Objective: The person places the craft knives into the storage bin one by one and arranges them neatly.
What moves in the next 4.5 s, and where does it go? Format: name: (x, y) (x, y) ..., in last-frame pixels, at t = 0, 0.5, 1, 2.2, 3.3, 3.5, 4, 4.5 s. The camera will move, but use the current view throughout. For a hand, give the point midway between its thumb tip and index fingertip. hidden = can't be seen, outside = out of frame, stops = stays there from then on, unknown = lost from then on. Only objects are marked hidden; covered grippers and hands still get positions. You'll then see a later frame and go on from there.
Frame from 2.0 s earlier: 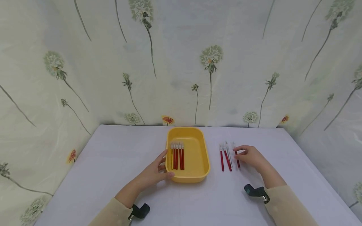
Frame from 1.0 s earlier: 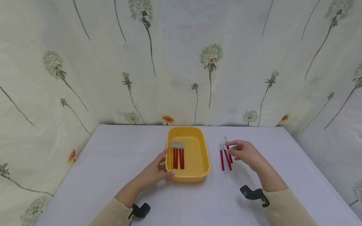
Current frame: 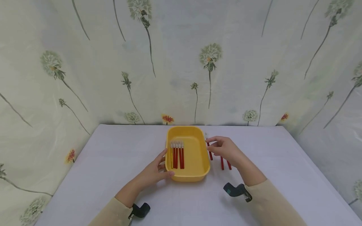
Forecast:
red craft knife with clear cap: (209, 147) (202, 146) (193, 147) (185, 153) stops
right hand: (212, 143) (206, 144) (197, 144) (190, 150) (190, 151) (190, 150) (194, 147) (209, 142)

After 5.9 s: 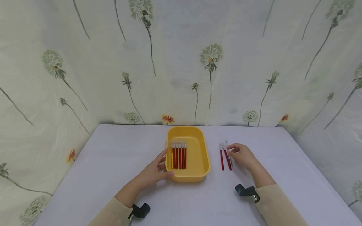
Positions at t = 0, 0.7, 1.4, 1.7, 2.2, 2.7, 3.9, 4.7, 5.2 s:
silver craft knife with clear cap: (229, 154) (230, 154) (232, 154) (232, 154) (233, 153) (228, 150) (200, 146) (188, 150) (187, 153)
right hand: (233, 150) (233, 151) (235, 152) (236, 152) (236, 150) (231, 146) (206, 143) (193, 148) (193, 149)

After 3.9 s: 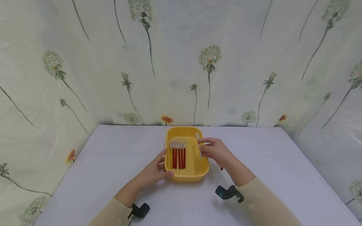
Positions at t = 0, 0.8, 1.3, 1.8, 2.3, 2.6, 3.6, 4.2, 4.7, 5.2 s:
silver craft knife with clear cap: (199, 146) (187, 150) (187, 153) (187, 154) (189, 155) (196, 156) stops
right hand: (205, 143) (193, 148) (192, 149) (193, 150) (194, 146) (202, 144) (225, 147) (228, 151) stops

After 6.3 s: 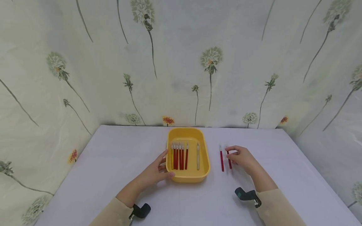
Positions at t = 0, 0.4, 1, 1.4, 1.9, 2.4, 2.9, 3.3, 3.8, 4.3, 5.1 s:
red craft knife with clear cap: (229, 156) (224, 153) (211, 150) (199, 147) (190, 150) (190, 152) (189, 154) (189, 155) (192, 157) stops
right hand: (231, 152) (227, 148) (214, 144) (202, 142) (195, 146) (195, 148) (194, 150) (194, 150) (194, 148) (201, 143) (217, 145)

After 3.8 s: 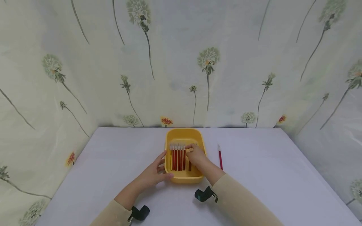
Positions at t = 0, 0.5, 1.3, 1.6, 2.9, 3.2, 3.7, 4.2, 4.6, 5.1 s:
red craft knife with clear cap: (220, 158) (220, 158) (220, 158) (220, 158) (221, 158) (221, 158) (222, 157) (221, 157) (220, 154) (215, 152)
right hand: (192, 149) (199, 144) (216, 145) (220, 148) (224, 155) (223, 154) (224, 154) (224, 153) (223, 150) (218, 147)

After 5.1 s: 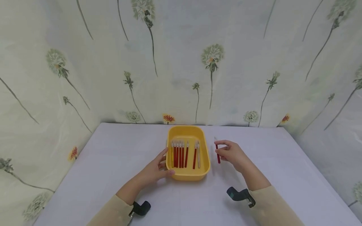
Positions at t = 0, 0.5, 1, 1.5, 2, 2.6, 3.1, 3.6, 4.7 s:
red craft knife with clear cap: (217, 151) (208, 148) (198, 147) (189, 150) (189, 152) (189, 153) (189, 153) (189, 154) (193, 156)
right hand: (220, 145) (212, 143) (202, 143) (194, 145) (194, 148) stops

